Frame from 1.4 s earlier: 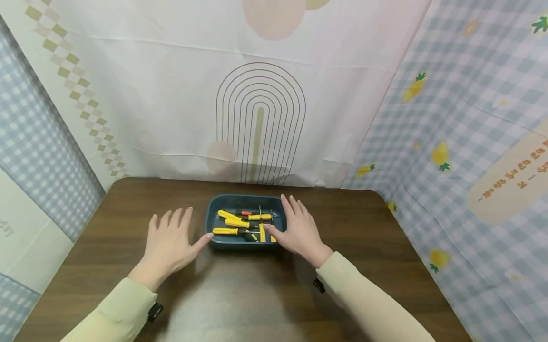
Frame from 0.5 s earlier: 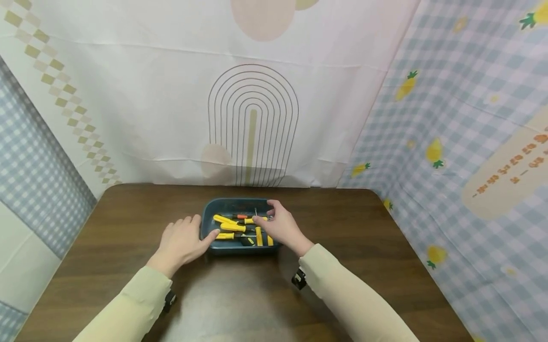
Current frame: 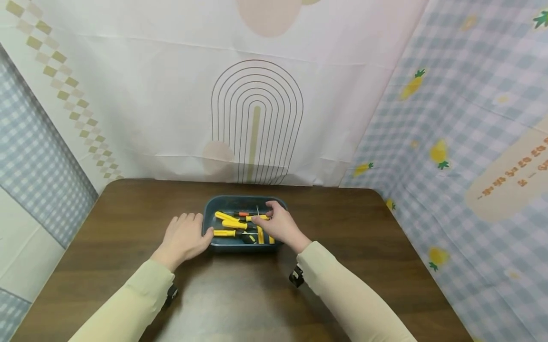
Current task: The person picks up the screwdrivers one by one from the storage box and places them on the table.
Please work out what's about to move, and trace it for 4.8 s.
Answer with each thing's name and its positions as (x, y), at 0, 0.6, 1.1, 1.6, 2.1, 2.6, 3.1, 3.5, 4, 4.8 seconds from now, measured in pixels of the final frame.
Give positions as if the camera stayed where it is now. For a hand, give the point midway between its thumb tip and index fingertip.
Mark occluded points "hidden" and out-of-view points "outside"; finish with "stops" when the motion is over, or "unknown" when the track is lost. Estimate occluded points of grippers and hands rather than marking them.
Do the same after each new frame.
yellow-handled screwdriver: (259, 229) (259, 229) (259, 231) (259, 232) (258, 228) (265, 216) (288, 209) (302, 217) (309, 227) (309, 227)
right hand: (261, 211) (261, 216) (260, 220) (260, 222) (258, 220) (268, 207) (291, 200) (305, 209) (311, 221) (311, 223)

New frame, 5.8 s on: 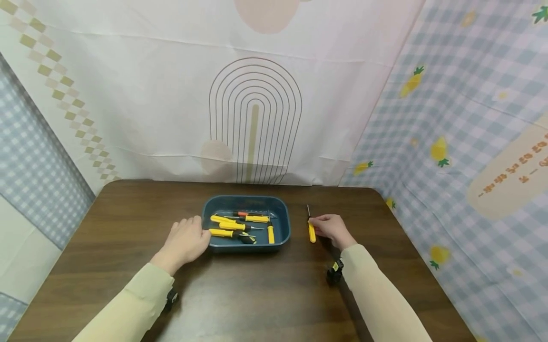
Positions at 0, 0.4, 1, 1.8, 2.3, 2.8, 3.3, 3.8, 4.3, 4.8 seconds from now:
yellow-handled screwdriver: (271, 229) (271, 229) (271, 229) (271, 229) (263, 234) (260, 231) (259, 227) (258, 224) (257, 222) (265, 217)
right hand: (313, 221) (312, 212) (280, 203) (264, 216) (271, 219) (266, 228) (262, 220) (260, 215) (260, 213) (268, 208)

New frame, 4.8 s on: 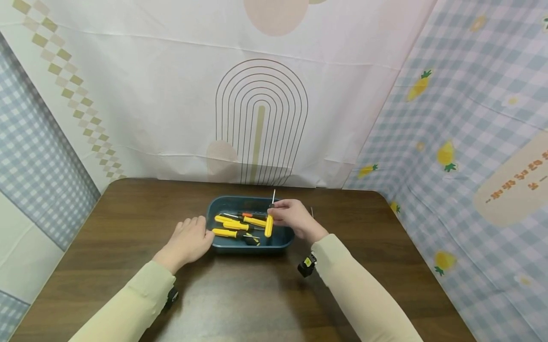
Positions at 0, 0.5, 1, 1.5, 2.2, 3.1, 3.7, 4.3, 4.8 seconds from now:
yellow-handled screwdriver: (270, 219) (291, 214) (316, 216) (323, 227) stops
right hand: (272, 209) (292, 205) (317, 208) (323, 220) stops

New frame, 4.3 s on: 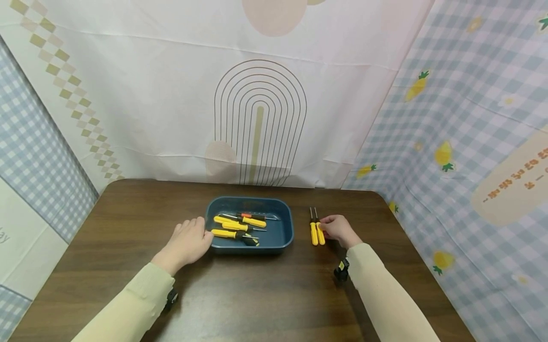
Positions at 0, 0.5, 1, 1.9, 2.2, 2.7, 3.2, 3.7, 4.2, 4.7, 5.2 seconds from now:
right hand: (321, 225) (322, 224) (317, 211) (283, 201) (269, 206) (256, 215) (255, 220) (254, 224) stops

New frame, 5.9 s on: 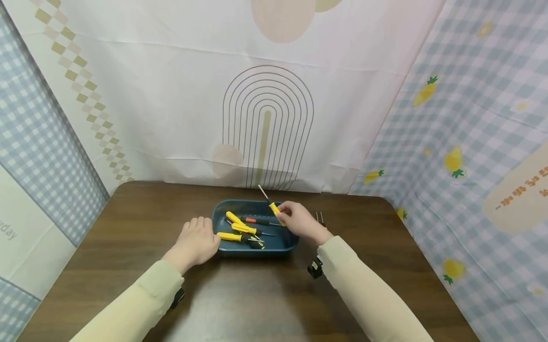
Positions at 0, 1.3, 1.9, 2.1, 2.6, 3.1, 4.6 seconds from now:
yellow-handled screwdriver: (273, 206) (322, 209) (334, 220) (336, 226) (335, 230) stops
right hand: (279, 213) (325, 216) (337, 226) (339, 233) (339, 238) stops

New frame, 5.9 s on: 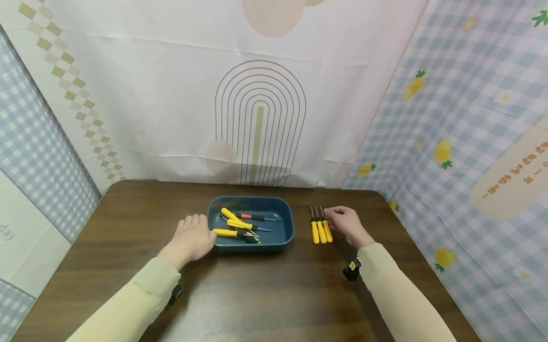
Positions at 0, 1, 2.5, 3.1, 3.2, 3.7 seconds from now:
yellow-handled screwdriver: (247, 226) (247, 226) (243, 225) (245, 224) (245, 225) (256, 207)
right hand: (327, 211) (258, 210) (248, 225) (248, 226) (248, 226) (260, 209)

